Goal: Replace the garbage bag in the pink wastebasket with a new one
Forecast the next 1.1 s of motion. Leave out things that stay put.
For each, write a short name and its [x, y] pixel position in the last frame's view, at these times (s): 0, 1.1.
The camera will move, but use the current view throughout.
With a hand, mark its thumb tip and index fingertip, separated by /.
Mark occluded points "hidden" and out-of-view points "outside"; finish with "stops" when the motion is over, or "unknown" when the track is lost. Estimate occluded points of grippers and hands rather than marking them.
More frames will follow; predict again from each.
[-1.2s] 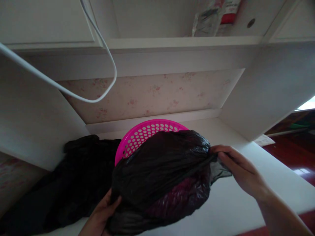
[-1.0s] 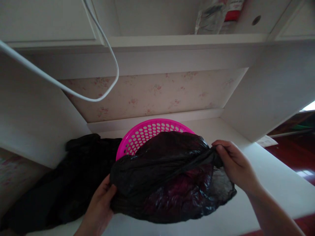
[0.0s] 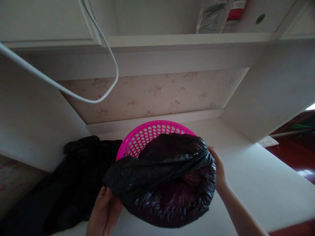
pink plastic wastebasket: [154, 153] [160, 160]
right hand: [199, 156]/[201, 151] [195, 129]/[195, 125]

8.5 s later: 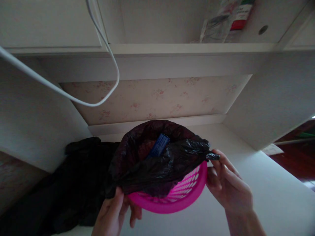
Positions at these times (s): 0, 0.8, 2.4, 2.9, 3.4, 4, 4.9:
filled black garbage bag: [157, 161] [156, 145] [152, 136] [150, 136] [150, 138] [149, 116] [154, 124]
pink plastic wastebasket: [162, 176] [159, 158] stops
left hand: [123, 190]/[134, 214] [121, 143]/[127, 142] [114, 115]/[116, 109] [105, 137]/[105, 123] [125, 132]/[122, 123] [114, 91]/[124, 93] [148, 97]/[148, 103]
right hand: [221, 167]/[215, 151] [187, 131]/[186, 134] [185, 104]/[183, 93] [201, 132]/[195, 111] [174, 117]/[172, 118] [183, 67]/[182, 72] [170, 117]/[160, 113]

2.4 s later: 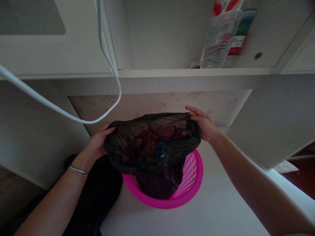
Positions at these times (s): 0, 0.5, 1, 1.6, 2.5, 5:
filled black garbage bag: [155, 152] [152, 152] [153, 155] [153, 135] [158, 144] outside
left hand: [118, 129]/[119, 123] [106, 151]/[108, 137] [128, 148]/[125, 138] [121, 113]/[129, 112] [155, 124]/[153, 126] outside
right hand: [188, 119]/[186, 108] [205, 148]/[198, 125] [177, 133]/[176, 133] [186, 88]/[184, 92] [174, 135]/[163, 131] outside

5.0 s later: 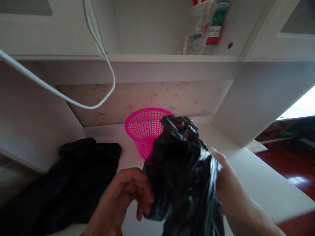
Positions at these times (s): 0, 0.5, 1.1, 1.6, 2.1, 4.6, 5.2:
filled black garbage bag: [183, 176] [222, 180] [151, 202] [155, 187] [158, 186] [137, 181] [145, 178]
left hand: [119, 206]/[144, 189] outside/[168, 217] [116, 182]/[142, 169] [129, 170]/[128, 159] [115, 167]/[117, 164] [59, 157]/[52, 152] [59, 153]/[59, 147]

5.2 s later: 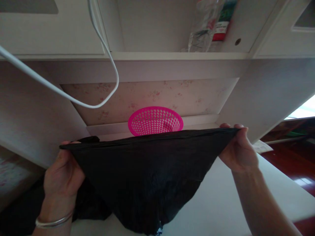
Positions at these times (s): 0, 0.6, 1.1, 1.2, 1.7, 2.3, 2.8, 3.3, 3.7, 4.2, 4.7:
filled black garbage bag: [150, 176] [152, 178] [145, 177] [143, 178] [141, 190] [136, 184] [135, 179] [150, 191] [153, 193] [157, 194] [156, 187]
left hand: [65, 149]/[66, 144] [84, 156]/[95, 140] [79, 148]/[76, 143] [69, 146]/[69, 142] [89, 160]/[99, 149] [83, 144]/[90, 142] [78, 135]/[90, 132] [111, 143]/[117, 142] [143, 153]/[147, 148] [168, 172]/[174, 172] [178, 190]/[178, 171]
right hand: [242, 127]/[239, 128] [260, 113]/[244, 117] [237, 116]/[235, 113] [235, 117]/[238, 112] [221, 174]/[192, 131] [206, 234]/[177, 167] [180, 198]/[165, 191] [211, 153]/[193, 156] [176, 172]/[171, 164] [172, 164]/[164, 148] [162, 171]/[166, 151]

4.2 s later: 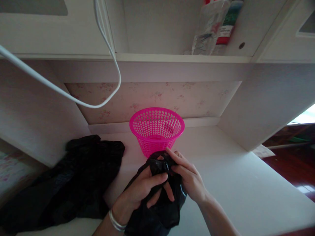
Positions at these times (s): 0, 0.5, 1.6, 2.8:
filled black garbage bag: [157, 195] [156, 188] [153, 188] [152, 193]
left hand: [169, 174]/[174, 174] [178, 192]/[178, 173] [173, 216]/[170, 215] [152, 163]/[156, 171]
right hand: [172, 166]/[165, 149] [162, 172]/[167, 152] [164, 166]/[160, 169] [169, 174]/[169, 183]

